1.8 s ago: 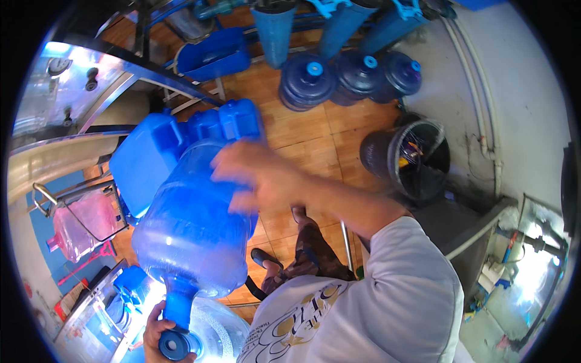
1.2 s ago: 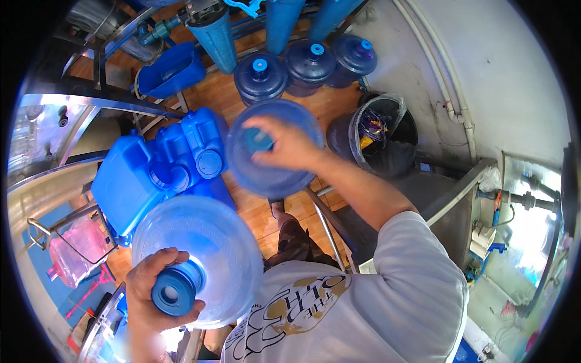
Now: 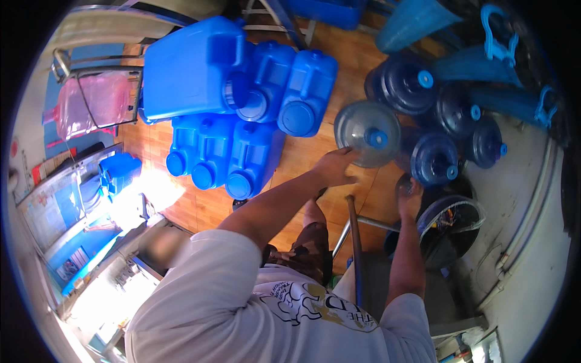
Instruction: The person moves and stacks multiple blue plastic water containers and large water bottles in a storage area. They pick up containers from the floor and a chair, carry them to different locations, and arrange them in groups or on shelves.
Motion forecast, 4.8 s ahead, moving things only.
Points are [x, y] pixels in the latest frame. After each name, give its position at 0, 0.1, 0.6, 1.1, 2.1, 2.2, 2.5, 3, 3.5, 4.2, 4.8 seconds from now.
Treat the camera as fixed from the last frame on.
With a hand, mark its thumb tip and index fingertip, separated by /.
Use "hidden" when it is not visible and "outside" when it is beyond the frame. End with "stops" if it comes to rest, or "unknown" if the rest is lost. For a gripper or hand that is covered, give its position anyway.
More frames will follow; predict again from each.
blue plastic jerrycan: [184, 145] [184, 145] [184, 145] [184, 145] [165, 164] [165, 165] [160, 173] [169, 185] [165, 215] [170, 226] [177, 238]
blue plastic jerrycan: [213, 151] [213, 151] [213, 151] [213, 151] [214, 149] [215, 148] [212, 159] [220, 178] [213, 194] [210, 237] [209, 222]
blue plastic jerrycan: [253, 158] [253, 158] [253, 158] [253, 158] [247, 167] [246, 167] [254, 176] [270, 172] [270, 172] hidden hidden
blue plastic jerrycan: [308, 93] [308, 93] [308, 93] [308, 93] [308, 93] [308, 93] [308, 93] [315, 91] [325, 116] [223, 173] [250, 163]
left hand: [352, 178]/[355, 154] [297, 184]/[292, 165] [207, 198]/[204, 192] [195, 145]/[190, 138] [214, 159]/[199, 150] [214, 159]/[201, 151] [198, 163]/[192, 157] [192, 187]/[186, 183] [183, 212]/[177, 211] [186, 213]/[187, 213] [198, 221]/[195, 219]
right hand: [403, 186]/[413, 177] [381, 188]/[390, 180] [315, 207]/[324, 198] [248, 165]/[245, 154] [223, 160]/[222, 152] [224, 161]/[224, 153] [252, 178]/[251, 169] [317, 91]/[335, 88] [356, 122]/[370, 119] [265, 174]/[265, 170] [287, 166]/[295, 165]

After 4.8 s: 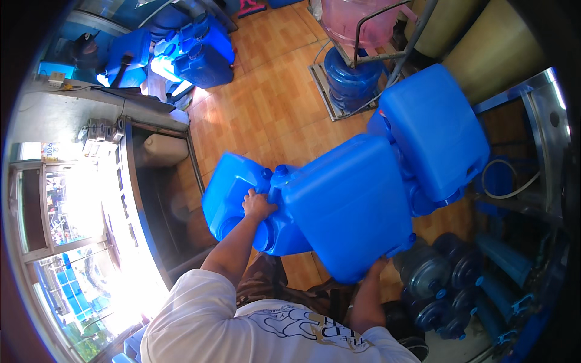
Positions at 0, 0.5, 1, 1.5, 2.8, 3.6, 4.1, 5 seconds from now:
blue plastic jerrycan: [231, 192] [220, 196] [167, 231] [181, 244] [151, 133] hidden hidden hidden
blue plastic jerrycan: [281, 218] [282, 211] [216, 197] [181, 171] [164, 111] [165, 52] [210, 2] outside
blue plastic jerrycan: hidden hidden [300, 230] [205, 67] outside outside outside outside
blue plastic jerrycan: [350, 207] [371, 190] [302, 108] outside outside outside outside outside
left hand: [275, 207]/[267, 197] [257, 211]/[249, 203] [183, 213]/[180, 219] [166, 217]/[171, 222] [137, 135]/[142, 149] [162, 47]/[163, 57] outside outside
right hand: [378, 245]/[380, 247] [382, 230]/[377, 232] [338, 170]/[336, 168] outside outside outside outside outside

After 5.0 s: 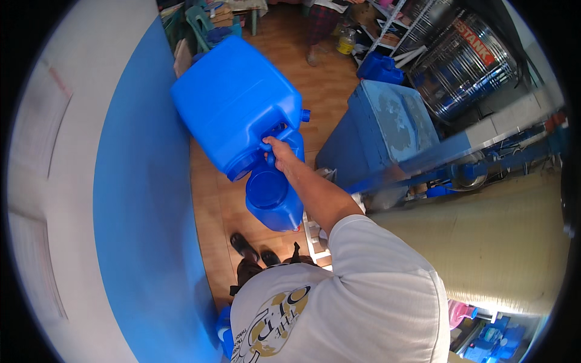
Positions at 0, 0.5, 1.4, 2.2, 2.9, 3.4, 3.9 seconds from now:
blue plastic jerrycan: hidden hidden hidden hidden [311, 58] [336, 59] [335, 62]
blue plastic jerrycan: [225, 331] [207, 332] [194, 143] [271, 83] [307, 71] [328, 84] [328, 84]
blue plastic jerrycan: [275, 191] [288, 181] [375, 103] [426, 141] [406, 134] [397, 115] [399, 115]
blue plastic jerrycan: [238, 104] [245, 98] [353, 61] [404, 105] [389, 108] [384, 101] [387, 98]
left hand: [217, 322]/[219, 324] [201, 291]/[202, 293] [231, 121]/[225, 129] [282, 68]/[272, 75] [318, 49]/[307, 50] [341, 57]/[331, 56] [338, 58]/[331, 58]
right hand: [264, 140]/[265, 143] [277, 135]/[277, 137] [372, 81]/[371, 84] [413, 120]/[414, 126] [393, 116]/[395, 124] [400, 114]/[398, 116] [386, 92]/[386, 99]

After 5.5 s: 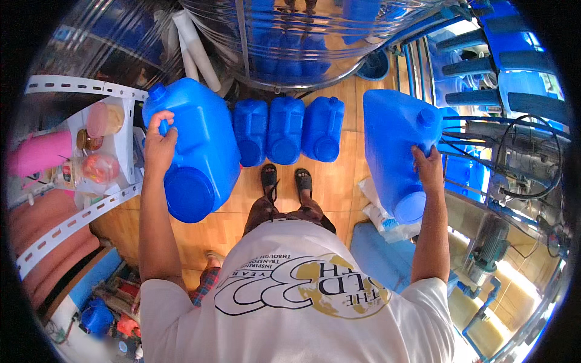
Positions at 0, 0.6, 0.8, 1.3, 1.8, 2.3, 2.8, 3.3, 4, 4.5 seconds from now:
blue plastic jerrycan: [192, 147] [184, 124] [179, 120] [179, 113] [179, 113] hidden hidden hidden hidden hidden
blue plastic jerrycan: [402, 152] [256, 122] [233, 105] [239, 115] [239, 115] hidden hidden hidden hidden hidden
left hand: [173, 131]/[171, 119] [175, 107]/[176, 92] [176, 110]/[173, 92] [212, 126]/[201, 98] [324, 229]/[340, 220] [363, 322]/[366, 318] [380, 352]/[382, 349] [389, 348]/[391, 344] [427, 321]/[430, 316] [416, 308]/[412, 306]
right hand: [411, 150]/[415, 150] [248, 82]/[248, 89] [220, 77]/[235, 70] [267, 101]/[273, 94] [337, 273]/[336, 273] [359, 327]/[359, 323] [288, 329]/[284, 329] [367, 360]/[366, 360] [396, 327]/[395, 326] [453, 307]/[454, 305]

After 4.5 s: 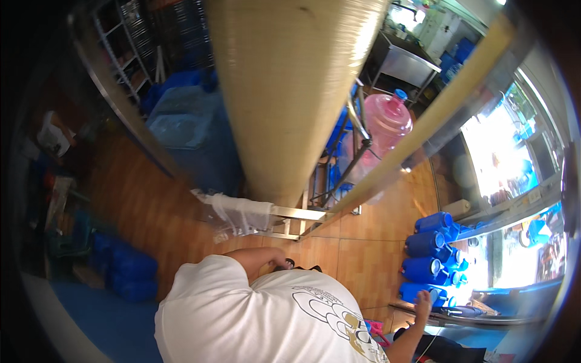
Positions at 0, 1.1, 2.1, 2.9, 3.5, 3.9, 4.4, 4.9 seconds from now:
blue plastic jerrycan with dark cap: [436, 225] [436, 225] [436, 225] [437, 228] [421, 191] [402, 168] stops
blue plastic jerrycan with dark cap: [427, 244] [427, 244] [427, 244] [428, 248] [423, 218] [409, 192] [408, 187] [408, 187]
left hand: [288, 270]/[280, 267] [389, 232]/[387, 234] [418, 208]/[414, 204] [443, 228]/[445, 223] [424, 188]/[425, 183] [405, 167]/[405, 163] [400, 171]/[398, 160] [403, 166]/[399, 156]
right hand: [419, 293]/[421, 291] [390, 341]/[390, 342] [429, 276]/[425, 280] [437, 247]/[434, 255] [429, 215]/[426, 219] [416, 189]/[411, 194] [414, 194]/[412, 196] [421, 251]/[419, 255]

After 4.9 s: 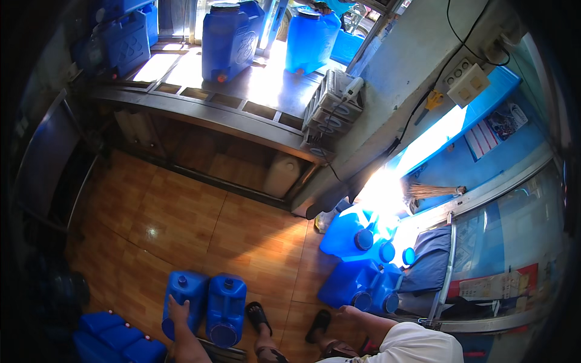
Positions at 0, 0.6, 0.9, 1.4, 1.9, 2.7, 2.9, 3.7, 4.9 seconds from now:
blue plastic jerrycan with dark cap: [184, 304] [185, 307] [185, 308] [183, 299] [207, 305] [404, 349] [420, 354] outside outside
blue plastic jerrycan with dark cap: [225, 309] [226, 309] [225, 309] [222, 308] [255, 308] [411, 348] outside outside outside
blue plastic jerrycan with round cap: [350, 285] [350, 285] [350, 285] [350, 285] [350, 285] [350, 285] [350, 285] [351, 286] [365, 314]
left hand: [188, 303]/[169, 296] [220, 323]/[200, 315] [213, 324]/[192, 316] [183, 299]/[167, 291] [207, 305]/[203, 307] [412, 355]/[400, 345] outside/[417, 358] [371, 287]/[374, 287] [391, 314]/[392, 308]
right hand: [334, 319]/[335, 314] [336, 308]/[335, 302] [355, 314]/[358, 307] [268, 324]/[271, 323] [246, 297]/[250, 298] [424, 350]/[429, 345] outside/[417, 356] outside outside

